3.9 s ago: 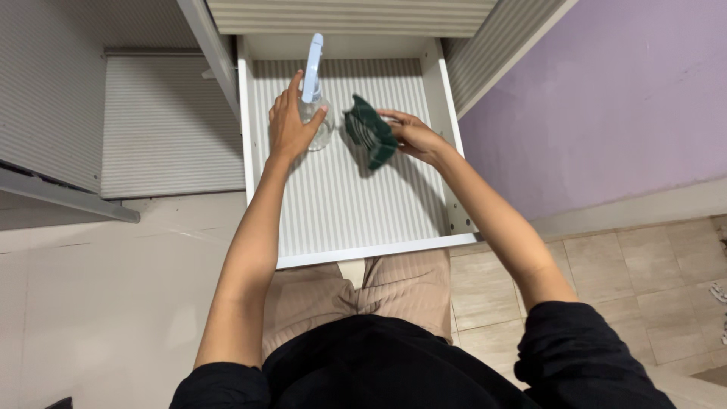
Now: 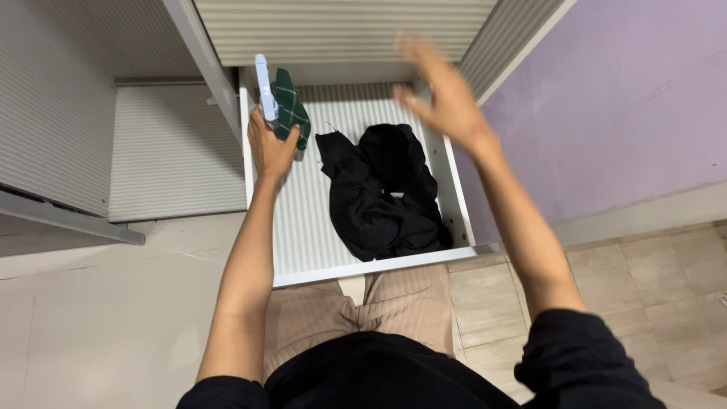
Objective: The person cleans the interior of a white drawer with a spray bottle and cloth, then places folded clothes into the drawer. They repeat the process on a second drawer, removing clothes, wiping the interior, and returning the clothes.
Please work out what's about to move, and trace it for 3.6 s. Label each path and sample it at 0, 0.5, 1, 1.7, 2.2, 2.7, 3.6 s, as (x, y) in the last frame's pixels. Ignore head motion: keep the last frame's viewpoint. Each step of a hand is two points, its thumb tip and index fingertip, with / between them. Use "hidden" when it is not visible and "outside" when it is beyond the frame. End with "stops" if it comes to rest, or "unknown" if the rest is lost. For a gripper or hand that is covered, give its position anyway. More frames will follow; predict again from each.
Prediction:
dark clothes with orange and white print: hidden hidden (365, 21) (372, 195) stops
blue garment: hidden outside hidden hidden hidden outside (393, 169)

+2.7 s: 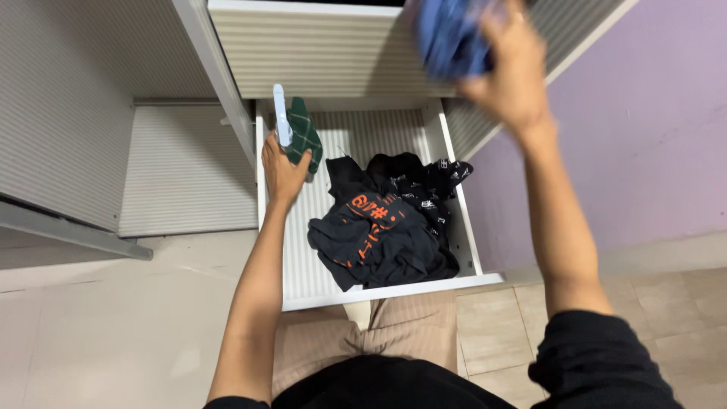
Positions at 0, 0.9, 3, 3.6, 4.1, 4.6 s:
clear spray bottle with pale blue trigger: (284, 132) (293, 134) (289, 133) (286, 131) (275, 121) (249, 111)
green checked cloth: (303, 135) (310, 137) (307, 135) (307, 136) (298, 119) (277, 106)
blue garment: (452, 36) (401, 209) stops
plain black garment: hidden outside (365, 245) (365, 245) (337, 218) (325, 223)
light taupe-grey garment: hidden hidden (424, 67) (407, 141) (407, 141) (384, 139)
left hand: (310, 154)/(279, 130) (316, 153)/(284, 130) (312, 156)/(284, 131) (310, 157)/(282, 132) (307, 136)/(270, 116) (287, 125)/(240, 106)
right hand: (454, 86)/(461, 46) outside (484, 46)/(511, 1) (400, 274)/(389, 215) (323, 195)/(326, 153) (350, 150)/(358, 111)

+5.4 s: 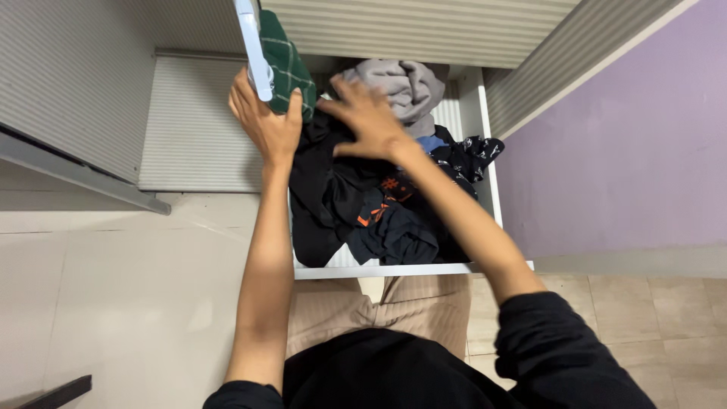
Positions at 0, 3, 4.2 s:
clear spray bottle with pale blue trigger: (262, 73) (280, 85) (292, 95)
green checked cloth: (287, 68) (303, 82) (313, 94)
plain black garment: hidden (513, 8) (423, 118)
left hand: (298, 92)/(254, 67) (307, 105)/(270, 79) (315, 115)/(279, 87)
right hand: (342, 153)/(326, 105) outside (422, 128)/(456, 101)

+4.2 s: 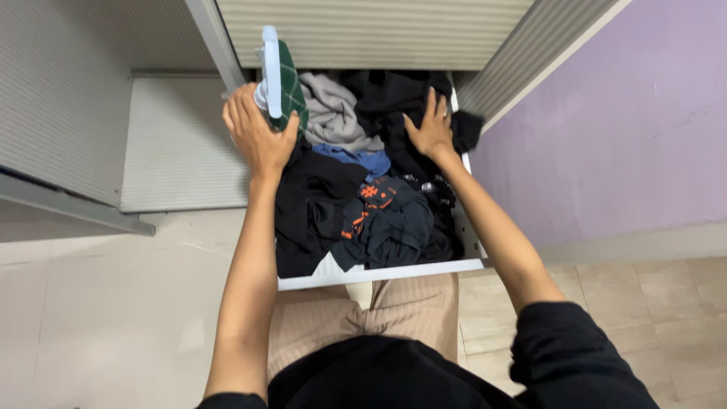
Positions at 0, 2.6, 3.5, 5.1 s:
clear spray bottle with pale blue trigger: (269, 93) (263, 90) (270, 95) (288, 84)
green checked cloth: (290, 91) (288, 86) (294, 91) (307, 74)
plain black garment: (403, 111) (410, 98) stops
charcoal patterned garment: hidden (412, 80) (391, 193) (391, 193)
left hand: (293, 111)/(255, 86) (295, 109)/(254, 84) (299, 109)/(262, 85) (311, 96)/(276, 68)
right hand: (403, 121)/(434, 93) (482, 11)/(499, 4) (391, 145)/(385, 113) unknown

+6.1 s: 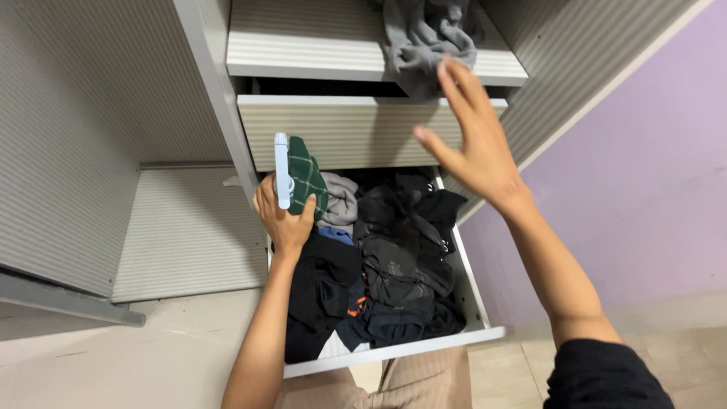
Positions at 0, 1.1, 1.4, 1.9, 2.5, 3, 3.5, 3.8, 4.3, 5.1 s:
clear spray bottle with pale blue trigger: (284, 184) (272, 188) (272, 190) (275, 188) (276, 185) (275, 177) (277, 166) (241, 160) (223, 159) (246, 192)
green checked cloth: (307, 178) (295, 180) (296, 182) (299, 183) (302, 177) (301, 172) (303, 167) (282, 163) (269, 159) (275, 188)
white drawer with striped front: (369, 270) (369, 270) (369, 270) (369, 270) (369, 270) (369, 270) (377, 257) (378, 240) (374, 205) (369, 178)
grey T-shirt with pale lettering: (427, 40) (420, 221) (413, 268) (403, 331) (390, 347) (420, 349) (420, 349) (420, 349) (420, 349) hidden
left hand: (315, 194)/(280, 174) (305, 196)/(271, 178) (306, 200)/(273, 182) (308, 198)/(272, 180) (309, 198)/(275, 179) (308, 193)/(275, 173) (311, 187)/(276, 166) (289, 179)/(226, 160) (276, 179)/(229, 158) (284, 204)/(252, 189)
right hand: (417, 134)/(443, 69) (467, 252)/(460, 213) (392, 226)/(401, 179) (375, 321)/(356, 280) (413, 334)/(388, 277) (411, 241)/(424, 207) (395, 359)/(392, 321) (391, 328)/(390, 293) (378, 237)/(394, 203) (358, 174)/(393, 145)

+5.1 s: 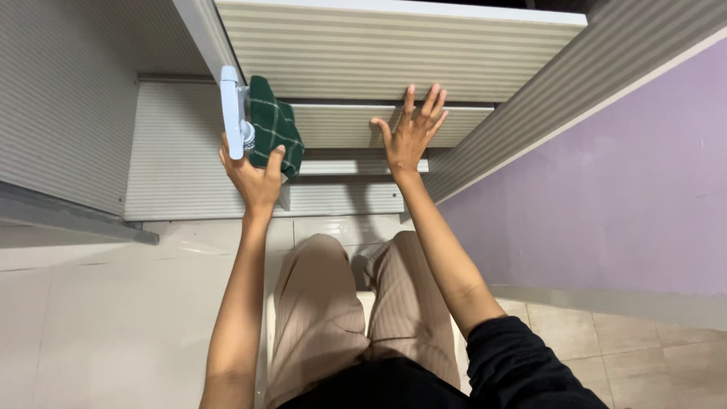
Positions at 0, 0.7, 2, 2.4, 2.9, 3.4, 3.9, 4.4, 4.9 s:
clear spray bottle with pale blue trigger: (241, 131) (257, 143) (36, 115) (255, 141) (261, 163) (207, 86) (217, 128) (198, 115) (118, 92)
green checked cloth: (274, 128) (288, 142) (114, 104) (261, 91) (255, 104) (275, 106) (277, 127) (271, 128) (223, 109)
white drawer with striped front: (381, 125) (365, 120) hidden hidden hidden hidden hidden hidden hidden
white drawer with striped front: (392, 55) (392, 55) (400, 185) (391, 221) (371, 240) (382, 229) stops
left hand: (284, 148)/(248, 127) (293, 161)/(261, 144) (125, 152)/(32, 121) (228, 90)/(193, 49) (232, 101)/(208, 78) (271, 122)/(214, 83) (280, 163)/(222, 118) (266, 152)/(224, 114) (208, 127)/(137, 79)
right hand: (371, 119)/(413, 87) (417, 57)/(458, 20) (459, 267)/(493, 245) (459, 330)/(485, 312) (444, 374)/(463, 350) (437, 232)/(435, 185) (368, 235)/(355, 175) (371, 246)/(356, 184) (379, 245)/(360, 181)

